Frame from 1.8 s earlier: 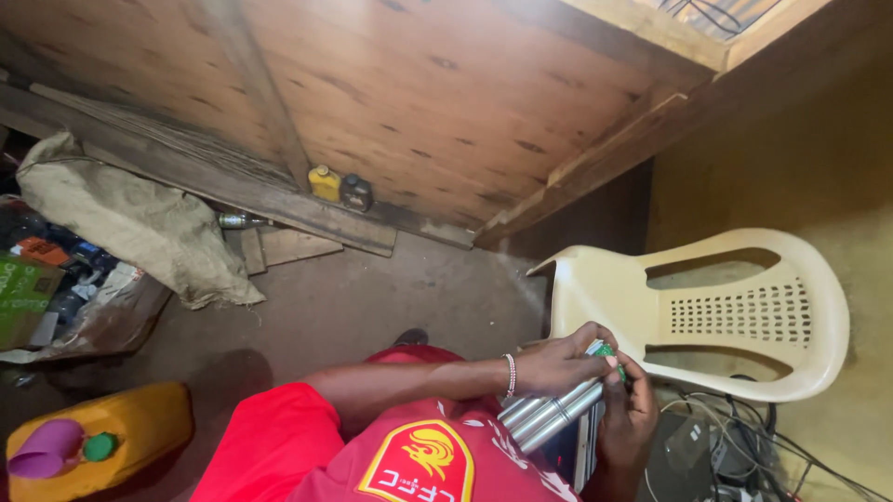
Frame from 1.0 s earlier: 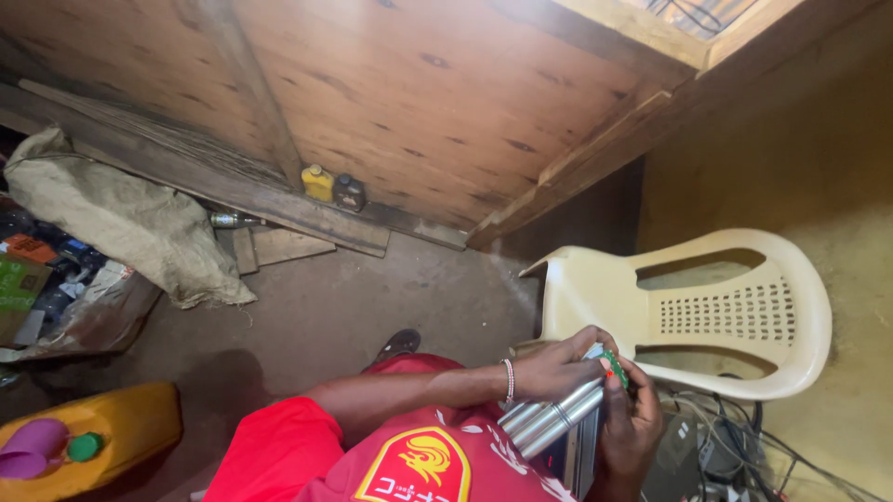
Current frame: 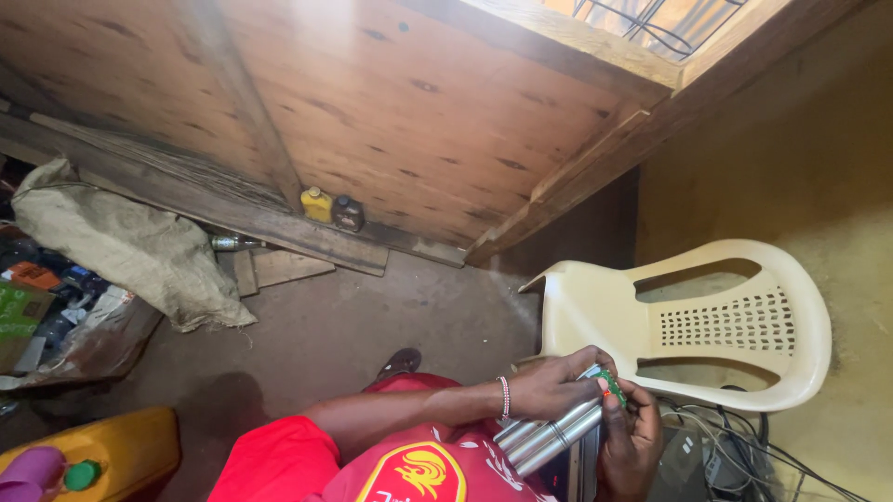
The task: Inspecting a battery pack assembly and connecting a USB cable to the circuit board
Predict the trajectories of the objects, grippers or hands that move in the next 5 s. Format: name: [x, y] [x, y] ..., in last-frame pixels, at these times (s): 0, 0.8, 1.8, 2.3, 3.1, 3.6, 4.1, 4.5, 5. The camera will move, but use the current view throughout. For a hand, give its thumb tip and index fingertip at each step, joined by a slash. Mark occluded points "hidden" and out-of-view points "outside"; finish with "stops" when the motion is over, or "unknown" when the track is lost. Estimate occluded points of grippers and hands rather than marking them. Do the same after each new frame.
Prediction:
silver battery pack with green circuit board: [557, 424] [559, 430] [563, 430] [563, 435] [570, 443] [569, 447] stops
left hand: [608, 380]/[605, 378] [612, 391]/[616, 389] [615, 390]/[617, 386] [619, 395]/[620, 391] [622, 402]/[624, 399] [623, 406]/[624, 403] stops
right hand: [612, 398]/[619, 383] [681, 432]/[679, 405] [656, 414]/[649, 390] [661, 426]/[652, 402] [663, 446]/[655, 414] [659, 450]/[650, 416] stops

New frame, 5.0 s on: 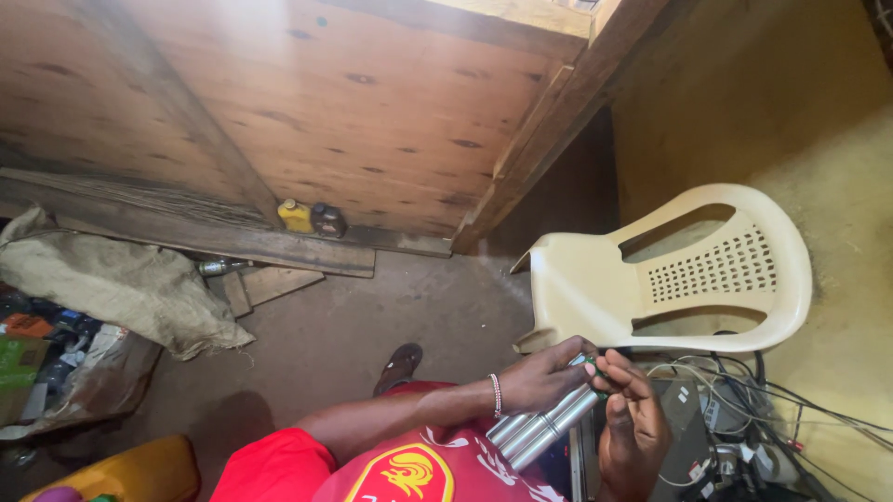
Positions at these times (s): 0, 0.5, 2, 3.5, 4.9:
silver battery pack with green circuit board: [544, 417] [553, 422] [541, 422] [571, 450] [582, 463]
left hand: [591, 365]/[597, 364] [601, 375]/[604, 370] [587, 374]/[591, 372] [627, 403]/[628, 401] [648, 428]/[647, 428]
right hand: [618, 398]/[612, 369] [628, 407]/[623, 378] [612, 398]/[611, 377] [653, 449]/[650, 422] [675, 470]/[671, 447]

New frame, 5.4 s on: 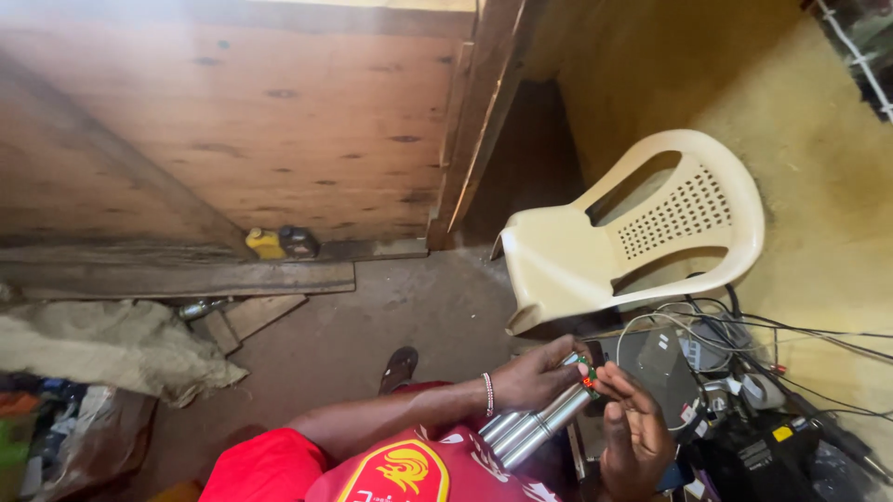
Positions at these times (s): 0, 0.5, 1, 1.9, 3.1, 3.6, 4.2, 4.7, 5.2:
silver battery pack with green circuit board: [537, 417] [530, 416] [527, 412] [523, 402] [426, 342] [479, 364] [519, 383] [488, 379] [490, 374]
left hand: [587, 366]/[588, 367] [571, 362]/[577, 359] [572, 356]/[575, 357] [560, 343]/[565, 343] [453, 286]/[460, 286] [500, 304]/[508, 299] [536, 324]/[539, 322] [504, 317]/[507, 315] [516, 317]/[520, 318]
right hand: [615, 407]/[617, 380] [597, 403]/[599, 369] [595, 396]/[598, 367] [582, 377]/[583, 350] [464, 309]/[476, 281] [515, 317]/[519, 291] [574, 343]/[571, 315] [547, 322]/[540, 300] [556, 340]/[550, 317]

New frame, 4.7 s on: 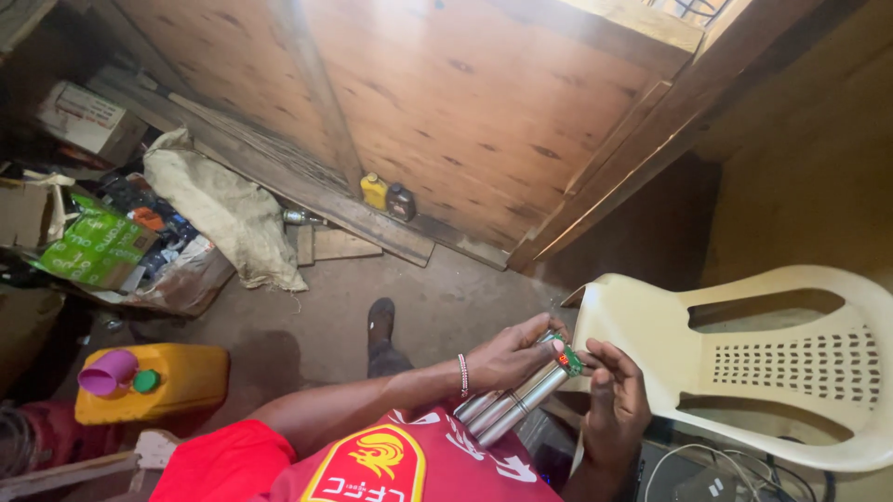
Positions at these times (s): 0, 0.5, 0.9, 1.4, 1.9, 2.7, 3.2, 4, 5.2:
right hand: [601, 372]/[604, 350] [601, 396]/[605, 373] [578, 386]/[594, 362] [569, 373]/[584, 349] [575, 371]/[589, 350] [573, 371]/[585, 349] [568, 369]/[582, 347] stops

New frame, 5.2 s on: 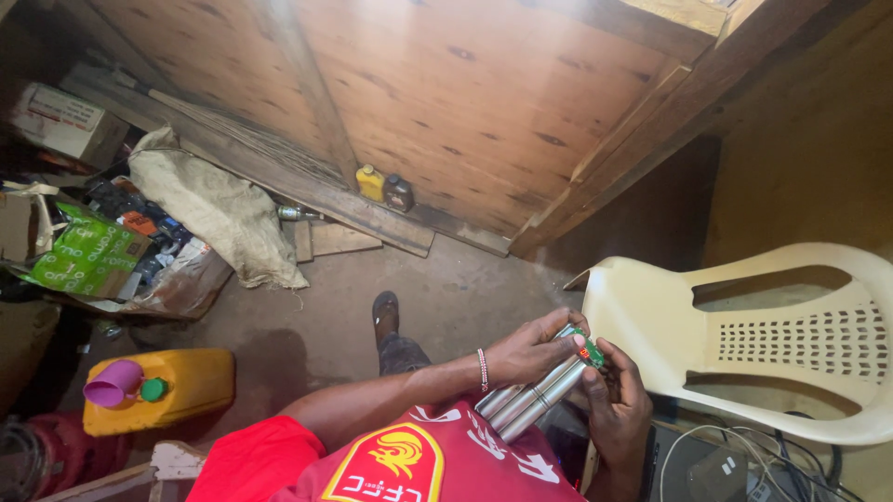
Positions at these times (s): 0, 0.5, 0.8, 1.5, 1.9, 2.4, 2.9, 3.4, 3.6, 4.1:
silver battery pack with green circuit board: [537, 386] [536, 386] [533, 392] [529, 398] [531, 391] [529, 389] [531, 384] [530, 335] [543, 326] [600, 351]
left hand: [581, 338]/[584, 339] [579, 338]/[581, 340] [578, 344]/[582, 342] [577, 352]/[580, 350] [575, 341]/[577, 342] [572, 341]/[576, 340] [571, 333]/[574, 330] [559, 295]/[565, 292] [586, 300]/[601, 297] [644, 341]/[651, 347]
right hand: [590, 371]/[602, 344] [589, 371]/[600, 345] [590, 375]/[602, 348] [595, 365]/[593, 359] [590, 366]/[597, 346] [585, 363]/[592, 343] [608, 373]/[614, 354] [621, 387]/[628, 373] [620, 389]/[632, 377] [620, 461]/[633, 459]

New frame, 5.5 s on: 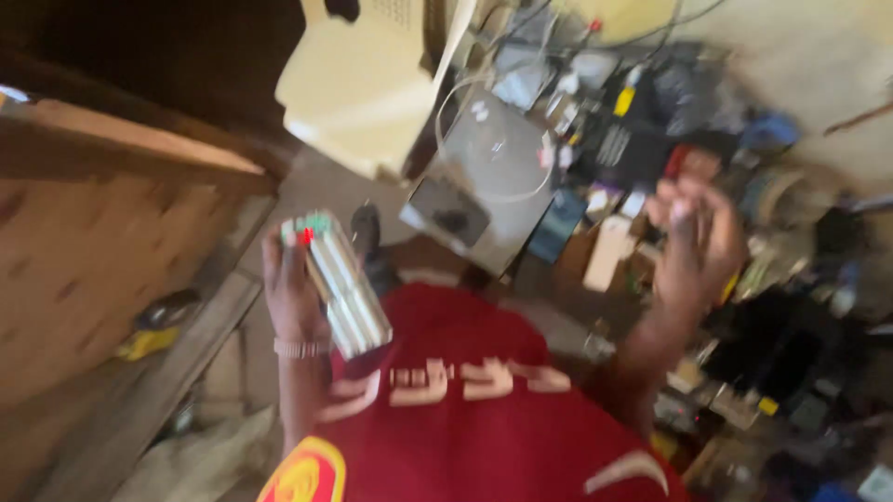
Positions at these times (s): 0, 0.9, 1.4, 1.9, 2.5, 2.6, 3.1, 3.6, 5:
silver battery pack with green circuit board: [339, 283] [346, 84] [336, 128] [369, 150] [380, 155] [375, 152] [357, 138] [357, 126] [303, 137]
left hand: [295, 221]/[297, 220] [344, 7]/[360, 2] [315, 47]/[326, 45] [360, 67]/[369, 68] [373, 75]/[386, 76] [370, 72]/[382, 74] [342, 67]/[357, 63] [335, 50]/[348, 47] [272, 54]/[281, 59]
right hand: [685, 195]/[689, 179] [651, 259]/[660, 250] [681, 253]/[681, 241] [683, 292]/[693, 281] [684, 302]/[688, 294] [684, 292]/[690, 284] [676, 245]/[683, 236] [689, 245]/[692, 236] [632, 153]/[654, 129]

